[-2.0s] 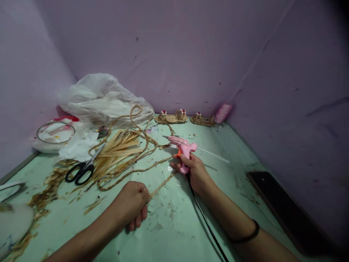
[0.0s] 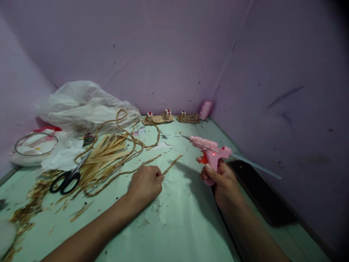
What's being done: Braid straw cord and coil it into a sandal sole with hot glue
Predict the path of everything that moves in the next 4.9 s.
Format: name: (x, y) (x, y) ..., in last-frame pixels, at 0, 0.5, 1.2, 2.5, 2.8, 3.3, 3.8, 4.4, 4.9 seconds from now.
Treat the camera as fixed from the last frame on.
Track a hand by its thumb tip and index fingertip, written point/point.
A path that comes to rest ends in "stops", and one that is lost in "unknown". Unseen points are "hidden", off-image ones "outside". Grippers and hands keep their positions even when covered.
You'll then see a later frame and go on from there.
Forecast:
pink hot glue gun: (212, 152) (172, 153) (172, 155) (173, 156) (174, 168) (179, 211) (176, 210) stops
short braided straw cord: (168, 169) (159, 181) (149, 194) (148, 194) (150, 191) (156, 185) stops
right hand: (205, 166)/(204, 159) (166, 160)/(166, 159) (167, 161)/(168, 161) (167, 162)/(168, 161) (168, 180)/(170, 177) (179, 232)/(173, 215) (174, 233)/(169, 210) stops

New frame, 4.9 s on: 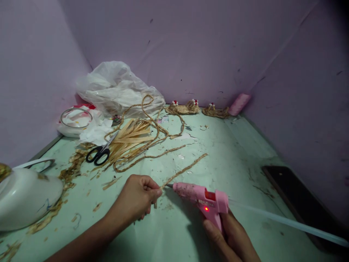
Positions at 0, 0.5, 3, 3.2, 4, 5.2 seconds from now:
pink hot glue gun: (206, 201) (208, 196) hidden hidden (215, 189) (215, 189)
right hand: (205, 222)/(196, 201) (208, 213)/(200, 196) unknown

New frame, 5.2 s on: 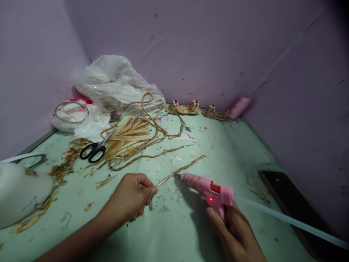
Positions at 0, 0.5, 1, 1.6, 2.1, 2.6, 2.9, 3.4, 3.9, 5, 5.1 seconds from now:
pink hot glue gun: (212, 192) (214, 191) (221, 188) (221, 137) (220, 141) stops
short braided straw cord: (178, 171) (178, 171) (178, 172) (178, 171) (174, 173) (172, 169) (178, 174) (178, 179) (180, 176) (184, 172) (184, 172)
left hand: (154, 188)/(152, 193) (155, 189)/(153, 194) (154, 188)/(152, 193) (154, 188)/(153, 193) (158, 189)/(153, 192) (156, 185)/(152, 191) (168, 191)/(164, 197) (172, 192)/(168, 205) (172, 193)/(167, 194) (157, 175)/(155, 181) (156, 175)/(154, 182)
right hand: (208, 211)/(205, 203) (211, 207)/(203, 190) (218, 206)/(212, 205) (217, 136)/(219, 141) (191, 166)/(185, 167) (194, 176)/(189, 178) (197, 197)/(190, 196) (193, 200)/(183, 195) (198, 197)/(188, 190) (217, 148)/(224, 155) (219, 147)/(222, 150)

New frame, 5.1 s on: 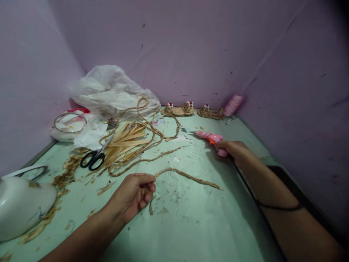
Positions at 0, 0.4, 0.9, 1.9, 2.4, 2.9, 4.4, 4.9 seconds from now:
pink hot glue gun: (214, 140) (215, 182) (197, 189) (198, 187) (198, 188) (227, 138) (215, 140) (215, 140)
short braided straw cord: (181, 173) (169, 171) (178, 171) (178, 170) (178, 171) (185, 174) (173, 170) (171, 175)
left hand: (155, 177)/(152, 184) (157, 180)/(152, 189) (158, 182)/(153, 190) (159, 182)/(153, 190) (158, 182)/(153, 189) (161, 181)/(154, 192) (170, 184)/(167, 194) (171, 187)/(170, 196)
right hand: (214, 146)/(218, 148) (212, 196)/(205, 197) (198, 202)/(187, 192) (198, 201)/(188, 195) (198, 201)/(189, 200) (223, 144)/(225, 151) (185, 191)/(175, 187) (183, 196)/(173, 193)

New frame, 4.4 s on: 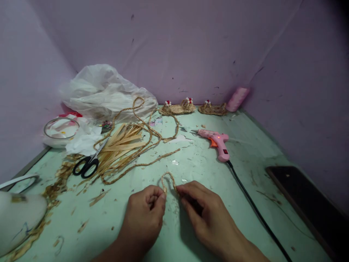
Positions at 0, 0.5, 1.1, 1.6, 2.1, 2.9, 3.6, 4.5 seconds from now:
short braided straw cord: (171, 177) (169, 182) (169, 183) (168, 185) (167, 186) (170, 187) (167, 198) (170, 200)
left hand: (167, 194)/(165, 204) (169, 197)/(168, 207) (170, 200)/(169, 210) (169, 202)/(167, 213) (169, 205)/(168, 213) (157, 196)/(161, 196) (163, 201)/(166, 197) (170, 208)/(170, 190)
right hand: (184, 200)/(172, 196) (182, 207)/(171, 204) (181, 205)/(167, 191) (182, 207)/(165, 192) (181, 210)/(164, 198) (185, 197)/(173, 191) (178, 208)/(172, 198) (182, 205)/(175, 203)

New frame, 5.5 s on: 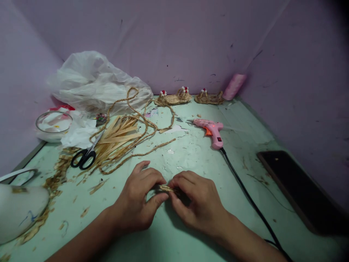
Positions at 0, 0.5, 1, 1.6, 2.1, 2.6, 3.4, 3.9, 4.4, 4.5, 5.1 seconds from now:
pink hot glue gun: (213, 129) (213, 129) (213, 129) (213, 129) (213, 129) (213, 129) (219, 124) (225, 133) (235, 146) (227, 149) (209, 160)
short braided straw cord: (166, 188) (166, 186) (164, 190) (164, 187) (168, 185) (168, 186) (171, 177) (163, 174) (167, 172) (170, 176) (164, 191)
left hand: (162, 190)/(164, 191) (159, 186)/(160, 189) (162, 189)/(163, 194) (162, 190)/(165, 189) (159, 186)/(165, 187) (160, 186)/(165, 189) (156, 179)/(159, 182) (154, 176)/(158, 179) (154, 175)/(157, 178) (156, 179)/(160, 183) (155, 179)/(153, 177)
right hand: (172, 193)/(169, 193) (176, 192)/(173, 190) (174, 195)/(171, 194) (176, 196)/(172, 194) (181, 191)/(173, 180) (180, 187)/(176, 186) (214, 142)/(213, 140) unknown

